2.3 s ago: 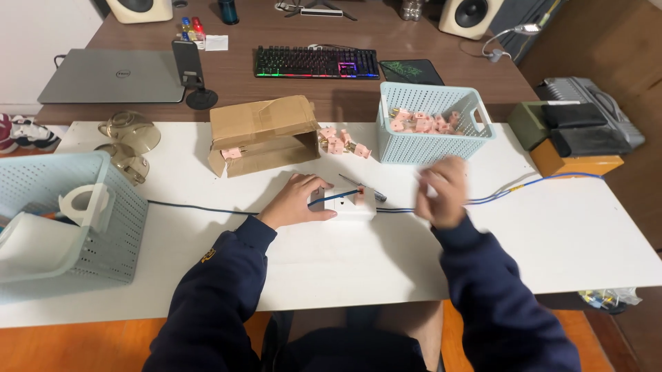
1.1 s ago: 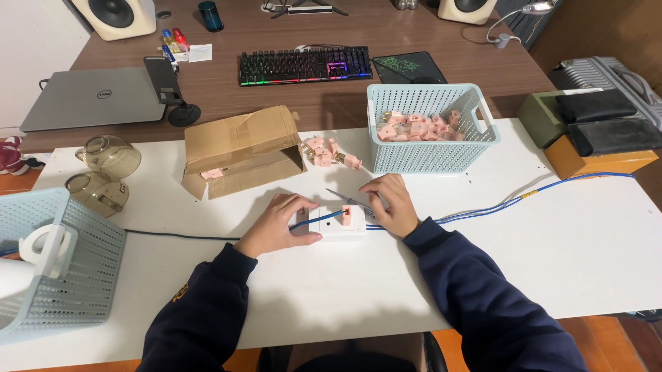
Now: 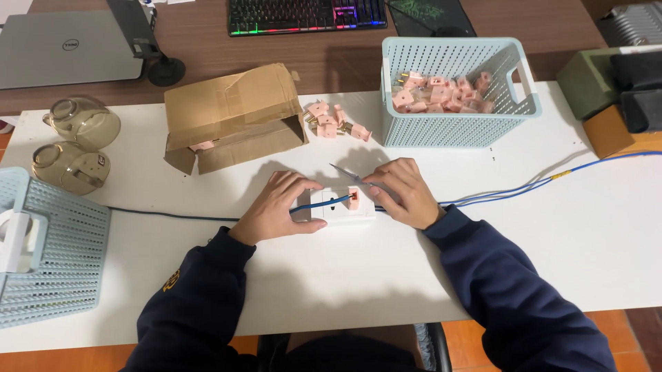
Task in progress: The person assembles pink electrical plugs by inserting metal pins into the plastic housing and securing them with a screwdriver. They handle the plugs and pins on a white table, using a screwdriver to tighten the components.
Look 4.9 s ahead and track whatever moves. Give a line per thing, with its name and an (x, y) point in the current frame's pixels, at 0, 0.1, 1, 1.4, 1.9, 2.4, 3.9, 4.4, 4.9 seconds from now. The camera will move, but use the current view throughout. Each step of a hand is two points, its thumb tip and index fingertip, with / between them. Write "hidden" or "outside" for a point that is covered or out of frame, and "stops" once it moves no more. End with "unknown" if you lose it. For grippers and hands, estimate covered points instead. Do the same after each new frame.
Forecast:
left hand: (323, 227)/(321, 189) (323, 227)/(322, 189) (323, 227)/(322, 190) (326, 228)/(325, 189) (348, 231)/(347, 186) (341, 227)/(341, 190) stops
right hand: (370, 189)/(365, 183) (370, 190)/(364, 184) (366, 198)/(362, 191) (356, 214)/(353, 193) (352, 222)/(351, 196) stops

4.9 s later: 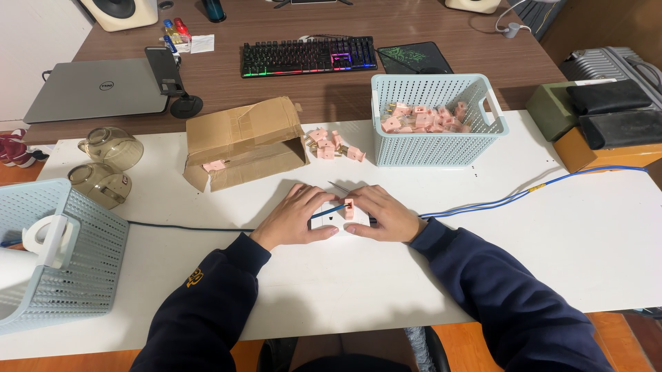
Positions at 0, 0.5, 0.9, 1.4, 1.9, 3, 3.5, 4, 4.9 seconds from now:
pink plug with blue cord: (350, 208) (350, 208) (350, 207) (350, 200) (349, 206) (314, 171) (327, 179) (353, 188) (339, 204)
white socket box with blue wires: (340, 216) (340, 216) (340, 216) (339, 217) (337, 218) (363, 168) (369, 170) stops
left hand: (336, 233)/(337, 200) (335, 233)/(337, 200) (335, 233)/(336, 199) (336, 234)/(334, 200) (337, 233)/(331, 202) (287, 188)/(292, 184) (298, 191)/(301, 188) (316, 199)/(317, 195) (329, 207)/(332, 200)
right hand: (347, 229)/(343, 203) (347, 229)/(342, 204) (345, 222)/(344, 197) (345, 209)/(344, 200) (345, 215)/(343, 202) (361, 190)/(374, 161) (369, 187)/(382, 160) (345, 199)/(350, 176) (342, 207)/(338, 199)

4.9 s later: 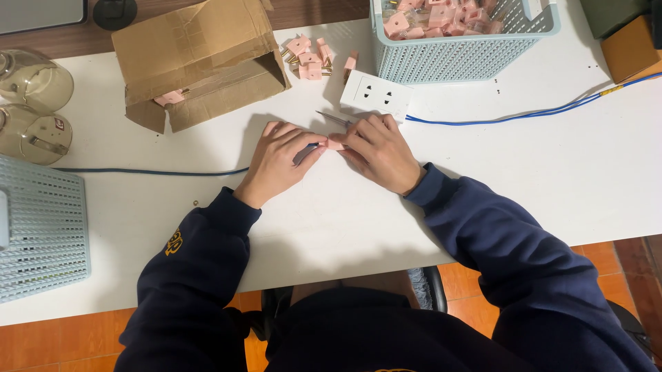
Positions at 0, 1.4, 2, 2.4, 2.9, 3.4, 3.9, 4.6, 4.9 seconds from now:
pink plug with blue cord: (335, 145) (340, 154) stops
clear-handled screwdriver: (341, 122) (371, 118) (356, 138) (351, 140) (337, 149) (345, 147) (342, 151) (345, 160) (345, 162)
left hand: (324, 149)/(326, 140) (338, 165)/(339, 146) (340, 164)/(337, 148) (339, 164)/(337, 148) (341, 165)/(333, 149) stops
right hand: (339, 148)/(334, 139) (379, 121)/(379, 96) (367, 146)/(371, 110) (365, 150)/(365, 116) (344, 150)/(339, 130) (347, 139)/(335, 123) (346, 146)/(337, 127) (346, 152)/(340, 132) (347, 155)/(337, 135)

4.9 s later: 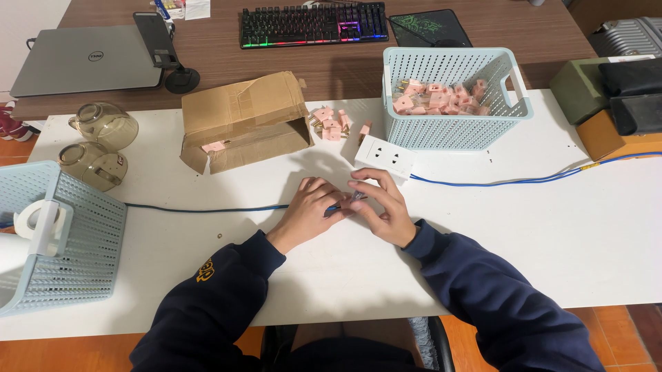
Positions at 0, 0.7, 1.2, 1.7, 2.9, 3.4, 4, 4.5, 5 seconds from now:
clear-handled screwdriver: (358, 195) (357, 192) (357, 195) (358, 191) (357, 192) (359, 190) (371, 185) (380, 181) (386, 173)
right hand: (358, 199)/(351, 182) (359, 198)/(351, 180) (356, 200)/(350, 184) (362, 196)/(351, 180) (360, 197)/(351, 179) (358, 198)/(355, 179) (371, 188)/(375, 168) (379, 183)/(387, 162) (386, 173)/(398, 150)

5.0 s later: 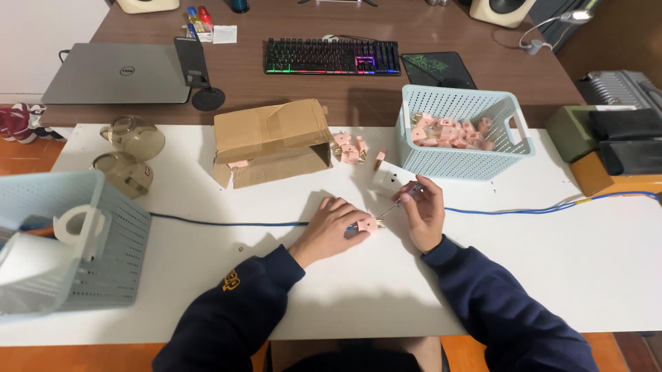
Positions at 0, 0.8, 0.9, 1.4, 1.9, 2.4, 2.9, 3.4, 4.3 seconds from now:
pink plug with blue cord: (367, 224) (367, 222) (373, 222) (362, 219) (357, 222) (343, 205) (342, 199) (347, 205) (343, 199)
clear-handled screwdriver: (404, 196) (411, 181) (413, 179) (418, 185) (414, 187) (410, 220) (399, 214) (399, 210) (388, 197)
left hand: (369, 234)/(369, 218) (363, 231)/(369, 217) (367, 229)/(374, 219) (352, 221)/(360, 213) (346, 213)/(350, 206) (331, 198)/(338, 191) (329, 191)/(335, 183) (336, 195)/(341, 189) (332, 192)/(337, 186)
right hand: (404, 196)/(417, 176) (409, 184)/(422, 166) (411, 181)/(424, 163) (414, 183)/(423, 165) (414, 191)/(416, 174) (386, 232)/(378, 226) (370, 232)/(363, 227) (367, 232)/(361, 226) (355, 223)/(350, 215)

